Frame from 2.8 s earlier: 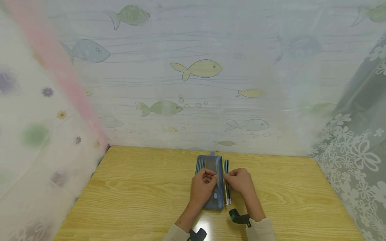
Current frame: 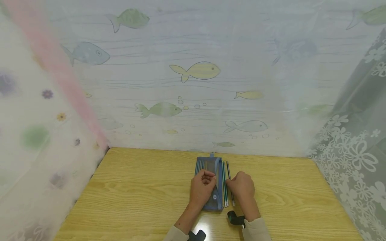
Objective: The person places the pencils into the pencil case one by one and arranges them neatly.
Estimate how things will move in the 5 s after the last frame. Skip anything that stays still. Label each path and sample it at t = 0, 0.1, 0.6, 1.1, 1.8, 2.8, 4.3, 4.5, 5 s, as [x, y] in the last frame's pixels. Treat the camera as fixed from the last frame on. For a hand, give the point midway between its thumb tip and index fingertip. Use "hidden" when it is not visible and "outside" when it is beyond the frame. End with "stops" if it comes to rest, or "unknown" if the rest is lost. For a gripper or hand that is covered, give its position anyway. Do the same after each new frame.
green striped pencil: [230, 183] [230, 183] [229, 182] [225, 183] [221, 182] [220, 182] hidden hidden hidden
right hand: [229, 185] [229, 185] [229, 184] [225, 184] [221, 181] [221, 180] [227, 185] stops

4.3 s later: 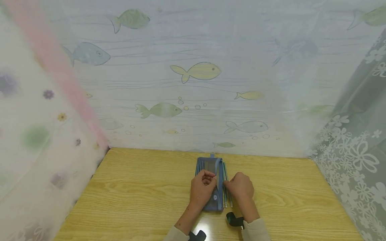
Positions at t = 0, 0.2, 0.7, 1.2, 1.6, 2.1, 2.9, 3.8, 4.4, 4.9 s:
green striped pencil: [228, 183] [228, 184] [229, 183] [228, 183] [224, 183] [221, 183] [219, 183] hidden hidden hidden
right hand: [227, 186] [227, 186] [227, 185] [226, 185] [225, 183] [222, 184] [219, 181] [224, 182] [226, 186] [226, 186]

